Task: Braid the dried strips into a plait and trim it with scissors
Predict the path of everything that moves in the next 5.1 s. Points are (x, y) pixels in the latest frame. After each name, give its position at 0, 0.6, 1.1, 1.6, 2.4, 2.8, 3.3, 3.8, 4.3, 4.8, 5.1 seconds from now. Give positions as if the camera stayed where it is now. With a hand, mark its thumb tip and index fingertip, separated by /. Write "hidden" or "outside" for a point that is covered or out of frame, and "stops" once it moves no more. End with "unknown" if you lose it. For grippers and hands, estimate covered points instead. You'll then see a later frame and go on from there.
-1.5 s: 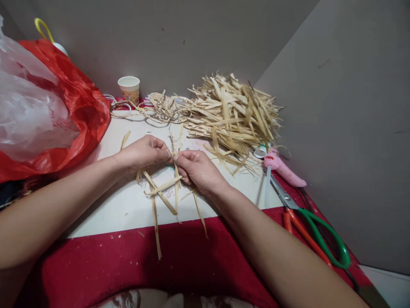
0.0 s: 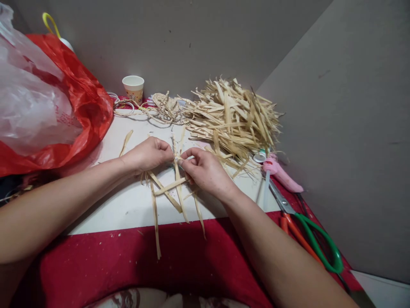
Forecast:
braided husk plait: (177, 160) (176, 158) (176, 158) (177, 157) (175, 155) (176, 157) (180, 153) (179, 155) (184, 153) (180, 158) (178, 157)
left hand: (174, 159)/(171, 164) (176, 158)/(171, 162) (175, 158)/(168, 159) (175, 157)/(166, 157) (175, 161)/(173, 163) (172, 156)/(174, 163) (173, 164)/(176, 159) (176, 174)/(182, 171) (201, 183)/(202, 174) (179, 163)/(180, 163) (173, 160)/(175, 166)
right hand: (180, 162)/(180, 164) (176, 169)/(175, 172) (177, 170)/(182, 185) (188, 152)/(192, 163) (174, 158)/(178, 165) (174, 161)/(177, 168) (174, 156)/(188, 164) (175, 160)/(183, 165) (182, 154)/(188, 161) (179, 159)/(179, 166) (176, 159)/(177, 166)

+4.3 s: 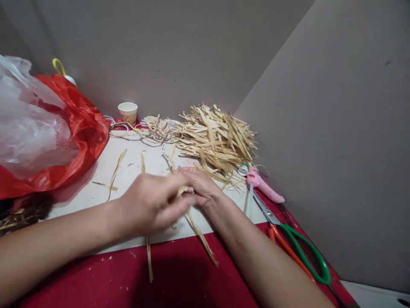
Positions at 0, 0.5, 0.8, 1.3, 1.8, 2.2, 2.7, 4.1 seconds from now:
braided husk plait: (173, 172) (171, 176) stops
left hand: (187, 199)/(188, 191) (170, 181)/(171, 180) (164, 178)/(166, 184) (169, 177)/(164, 183) (168, 178)/(162, 181) (168, 179)/(161, 182) (167, 182)/(163, 185) (168, 183)/(165, 184)
right hand: (172, 173)/(178, 179) (169, 177)/(170, 183) (166, 177)/(168, 183) (167, 179)/(168, 184) (165, 183)/(171, 186) (174, 181)/(181, 187) (166, 190)/(166, 201) (209, 199)/(205, 203)

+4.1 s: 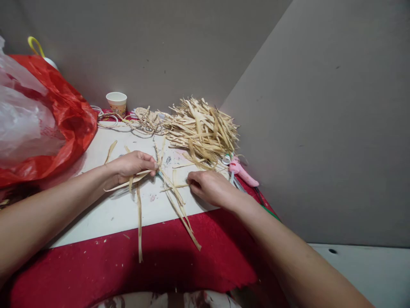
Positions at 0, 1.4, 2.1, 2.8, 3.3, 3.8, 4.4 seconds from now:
long dried husk strip: hidden hidden (200, 152) (199, 204) (197, 206) (202, 215) (187, 219)
right hand: (196, 185)/(192, 189) (171, 168)/(169, 161) (201, 147)/(203, 146) (161, 179)/(166, 179) (160, 177)/(164, 179) (160, 187)/(162, 190) (165, 182)/(168, 186)

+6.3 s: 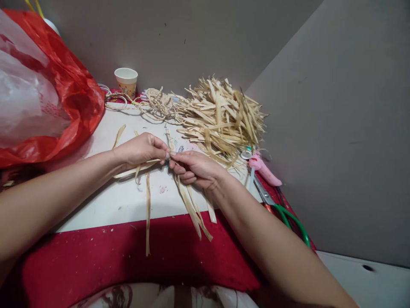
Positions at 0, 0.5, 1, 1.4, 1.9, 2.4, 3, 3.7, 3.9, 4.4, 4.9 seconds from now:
left hand: (169, 159)/(170, 161) (165, 158)/(169, 159) (167, 158)/(164, 163) (168, 170)/(170, 174) (170, 150)/(171, 150) (174, 158)/(173, 165) (168, 160)/(167, 167) (177, 156)/(164, 161) (175, 159)/(164, 163) (173, 163)/(162, 167) (174, 162)/(166, 167)
right hand: (168, 154)/(172, 166) (170, 159)/(173, 165) (171, 159)/(171, 165) (173, 154)/(183, 166) (174, 154)/(175, 161) (171, 154)/(171, 163) (169, 155)/(170, 166) (174, 160)/(177, 166) (173, 163)/(176, 161) (176, 163)/(178, 170) (172, 167)/(175, 179)

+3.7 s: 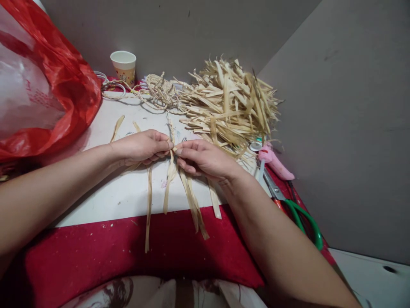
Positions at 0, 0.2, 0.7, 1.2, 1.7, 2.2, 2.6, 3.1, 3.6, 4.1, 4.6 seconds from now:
flat pale husk strip: (214, 198) (214, 198) (214, 198) (214, 198) (214, 198) (214, 198) (214, 198) (214, 198) (214, 198) (234, 188) (224, 217)
left hand: (179, 148)/(164, 153) (177, 151)/(164, 156) (174, 155)/(162, 160) (175, 155)/(166, 161) (178, 154)/(168, 162) (180, 154)/(174, 157) (179, 154)/(174, 156) (179, 155)/(174, 158) (174, 155)/(172, 156) stops
right hand: (176, 153)/(179, 159) (174, 156)/(177, 153) (177, 156)/(180, 164) (174, 160)/(177, 174) (175, 160)/(173, 167) (163, 197)/(168, 203) (191, 152)/(188, 157) (179, 152)/(179, 162) (221, 142)/(226, 148) (223, 154)/(225, 157) (265, 103)/(263, 101)

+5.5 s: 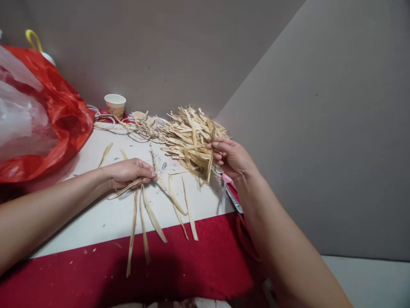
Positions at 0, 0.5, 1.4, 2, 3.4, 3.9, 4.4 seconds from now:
yellowish dried husk strip: (211, 158) (195, 214) (189, 212) (189, 212) hidden hidden hidden
left hand: (159, 178)/(155, 181) (159, 177)/(154, 181) (160, 177)/(155, 181) (159, 178)/(156, 182) (155, 179)/(151, 184) (152, 178)/(154, 183) (151, 186)/(149, 188)
right hand: (212, 144)/(211, 142) (165, 188)/(167, 196) (163, 187)/(162, 194) (165, 184)/(164, 191) (158, 180)/(160, 189) (158, 180)/(158, 188) (158, 178)/(168, 185)

